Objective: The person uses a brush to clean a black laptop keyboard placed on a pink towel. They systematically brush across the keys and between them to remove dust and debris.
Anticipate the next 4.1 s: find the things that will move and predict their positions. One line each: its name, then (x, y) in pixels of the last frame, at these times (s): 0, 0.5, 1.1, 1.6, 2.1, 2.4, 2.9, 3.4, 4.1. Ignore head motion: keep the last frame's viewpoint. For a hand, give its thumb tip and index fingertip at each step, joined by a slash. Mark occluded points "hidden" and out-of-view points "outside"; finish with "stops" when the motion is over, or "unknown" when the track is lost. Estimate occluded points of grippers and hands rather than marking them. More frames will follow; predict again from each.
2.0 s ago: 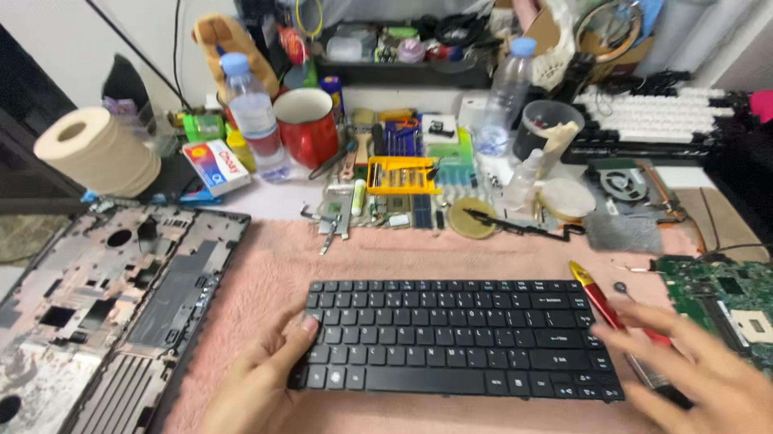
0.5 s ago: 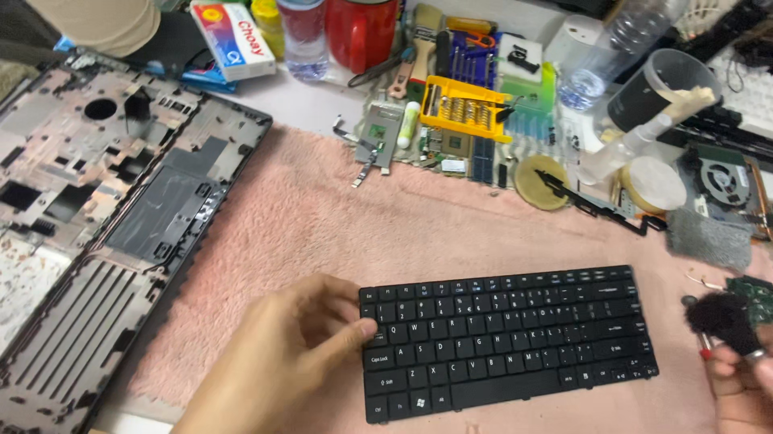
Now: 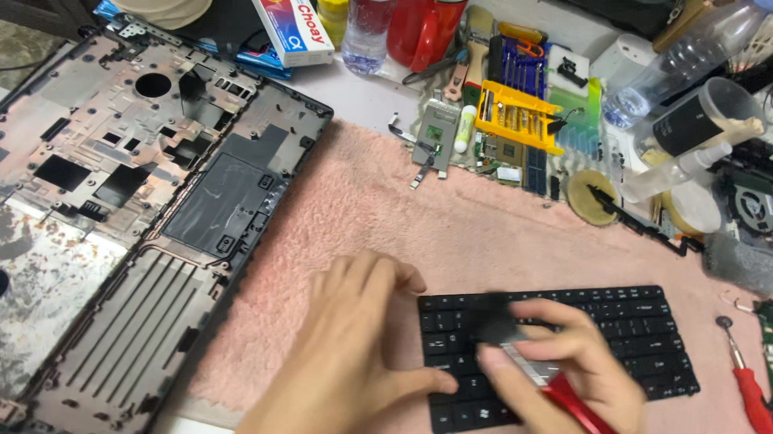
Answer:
black laptop keyboard: (558, 356) (525, 348) (534, 354) (538, 355) (541, 361) (533, 352) (549, 354) stops
brush with red and gold handle: (565, 395) (518, 379) (612, 373) (729, 366) outside outside (547, 318) outside (512, 282)
left hand: (459, 389)/(417, 296) (443, 370)/(415, 279) (459, 396)/(416, 277) (454, 399)/(417, 279) (446, 395)/(403, 280) (444, 391)/(401, 277) (449, 397)/(412, 279) (443, 391)/(409, 280) (423, 379)/(393, 272)
right hand: (484, 356)/(513, 363) (429, 327)/(449, 343) (515, 316)/(531, 338) (613, 308)/(630, 322) (663, 309)/(683, 320) (671, 285)/(696, 268) (432, 307)/(440, 309) (696, 293)/(710, 286) (458, 294)/(476, 306)

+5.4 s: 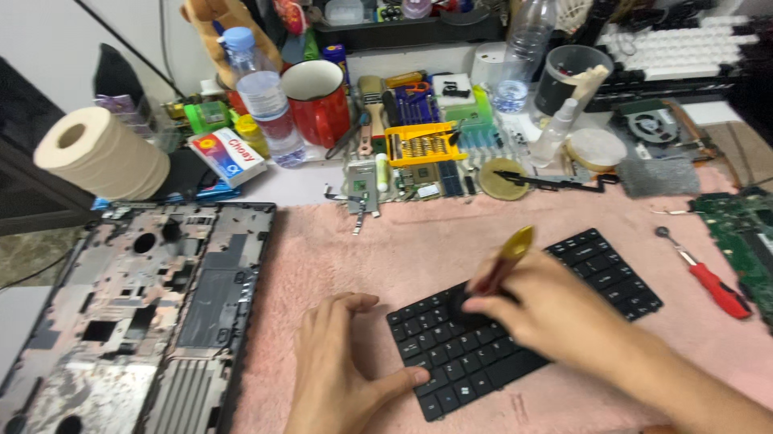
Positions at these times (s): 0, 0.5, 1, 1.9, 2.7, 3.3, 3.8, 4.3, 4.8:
black laptop keyboard: (528, 322) (513, 318) (518, 316) (496, 325) (506, 327) (517, 316) (512, 322) (529, 314) (520, 319)
brush with red and gold handle: (493, 276) (725, 212) (438, 290) (616, 228) (690, 202) (395, 315) (769, 206) (423, 333) (683, 212)
left hand: (423, 374)/(376, 308) (421, 373)/(379, 311) (420, 377)/(382, 311) (425, 375)/(384, 312) (436, 401)/(388, 311) (413, 389)/(384, 309) (422, 383)/(387, 311) (383, 327)/(387, 313) (393, 337)/(388, 315)
right hand: (464, 306)/(471, 301) (650, 231)/(650, 223) (407, 316)/(410, 321) (571, 261)/(565, 266) (640, 235)/(650, 234) (377, 345)/(382, 342) (689, 238)/(684, 234) (405, 360)/(412, 367) (631, 251)/(638, 255)

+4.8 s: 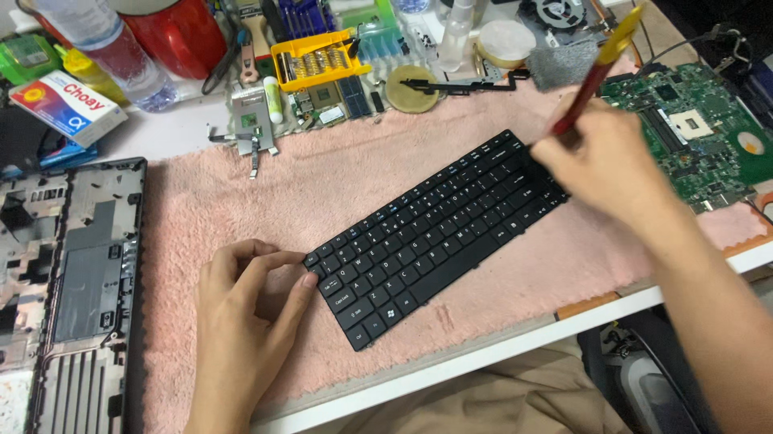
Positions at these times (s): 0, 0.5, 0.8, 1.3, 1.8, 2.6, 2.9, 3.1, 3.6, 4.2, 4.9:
black laptop keyboard: (437, 236) (442, 232) (431, 239) (437, 232) (410, 246) (420, 243) (427, 240) (427, 238) (423, 241) (409, 244) (437, 237)
brush with red and gold handle: (585, 96) (312, 260) (570, 98) (296, 262) (562, 96) (599, 92) (390, 236) (338, 273) (557, 127) (533, 146) (297, 305)
left hand: (309, 281)/(301, 260) (290, 276)/(292, 258) (291, 275)/(297, 261) (283, 282)/(285, 261) (288, 280)/(286, 270) (290, 277)/(291, 265) (290, 276)/(291, 265) (289, 277)/(292, 265) (294, 276)/(295, 263) (283, 271)/(284, 262) (293, 291)/(292, 264)
right hand: (539, 147)/(547, 151) (308, 284)/(295, 276) (526, 144)/(539, 141) (281, 285)/(292, 285) (516, 137)/(525, 145) (554, 134)/(557, 140) (361, 260)/(368, 282) (313, 302)/(326, 305) (497, 170)/(498, 178) (494, 180)/(494, 189) (294, 318)/(288, 303)

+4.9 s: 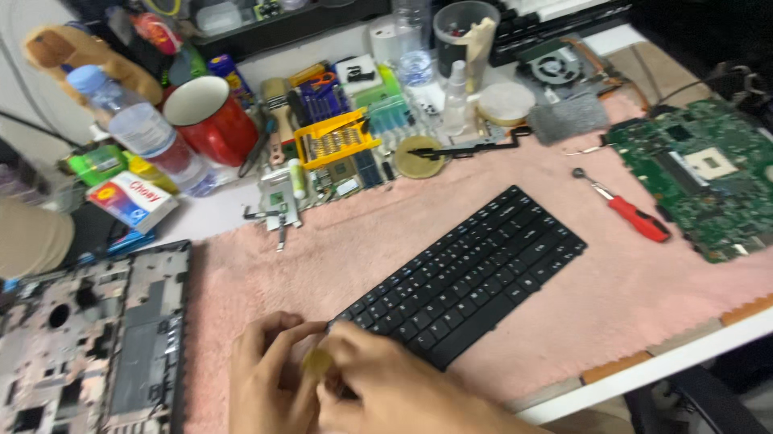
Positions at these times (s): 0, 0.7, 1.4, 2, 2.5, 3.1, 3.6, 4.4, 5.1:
black laptop keyboard: (459, 295) (459, 295) (447, 299) (455, 297) (443, 306) (437, 309) (433, 309) (443, 304) (444, 306)
brush with red and gold handle: (326, 374) (475, 254) (535, 233) (397, 355) (433, 307) (492, 247) (520, 240) (543, 292) (585, 230)
left hand: (324, 356)/(322, 329) (332, 343)/(329, 326) (333, 342)/(328, 328) (347, 351)/(329, 329) (348, 351)/(325, 331) (348, 355)/(322, 333) stops
right hand: (323, 387)/(319, 370) (455, 278)/(469, 275) (515, 252)/(526, 247) (370, 385)/(379, 394) (416, 328)/(426, 333) (452, 298)/(456, 301) (480, 287)/(486, 291) (510, 298)/(513, 296) (561, 237)/(570, 238)

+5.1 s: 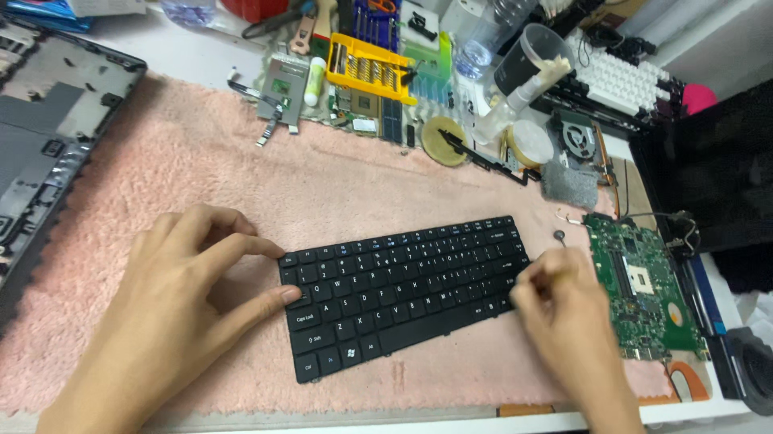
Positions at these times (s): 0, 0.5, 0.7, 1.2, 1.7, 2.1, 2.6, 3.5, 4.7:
black laptop keyboard: (413, 295) (416, 295) (416, 297) (400, 297) (396, 295) (399, 295) (401, 294) (403, 291) (418, 289)
brush with red and gold handle: (543, 287) (656, 292) (642, 292) (619, 287) (593, 293) (527, 312) (590, 312) (524, 294) (451, 319)
left hand: (293, 302)/(280, 262) (297, 296)/(281, 260) (295, 297)/(281, 263) (276, 298)/(264, 257) (269, 296)/(257, 250) (275, 293)/(258, 250) (277, 307)/(266, 257) (288, 399)/(290, 249) (278, 284)/(296, 254)
right hand: (522, 283)/(527, 287) (582, 282)/(584, 281) (571, 287)/(573, 282) (553, 287)/(546, 288) (538, 300)/(536, 297) (489, 322)/(487, 325) (539, 324)/(511, 305) (499, 306)/(499, 311) (384, 336)/(370, 332)

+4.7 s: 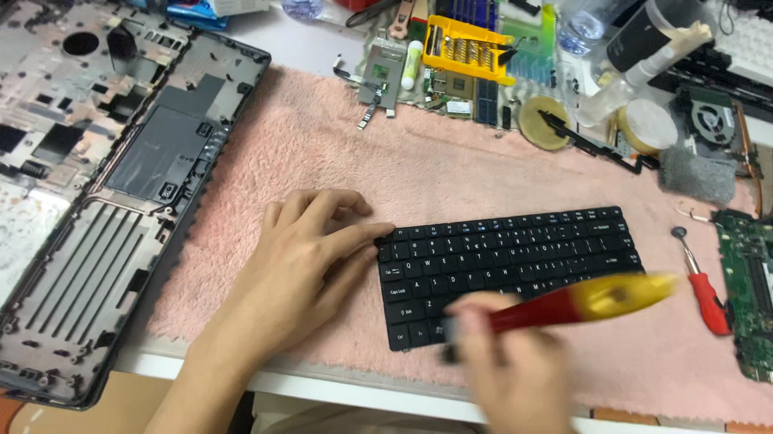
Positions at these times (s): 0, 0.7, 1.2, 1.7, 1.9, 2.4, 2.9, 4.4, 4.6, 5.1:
black laptop keyboard: (512, 275) (493, 281) (478, 279) (478, 275) (479, 279) (478, 278) (508, 276) (535, 264) (539, 249) (522, 243)
brush with red and gold handle: (543, 310) (535, 306) (549, 283) (445, 238) (424, 226) (624, 215) (682, 345) (595, 417) (468, 428) outside
left hand: (374, 257)/(391, 231) (373, 251)/(382, 230) (395, 284)/(385, 230) (399, 284)/(386, 229) (399, 284)/(390, 229) (398, 314)/(384, 233) (415, 317)/(413, 243) (395, 257)/(400, 233) (391, 246)/(395, 211) (377, 237)/(376, 193)
right hand: (471, 318)/(454, 313) (446, 315)/(433, 304) (489, 312)/(483, 329) (436, 295)/(449, 296) (423, 289)/(467, 289) (605, 236)/(561, 220) (641, 346)/(639, 319) (577, 425)/(531, 410) outside/(434, 411) outside

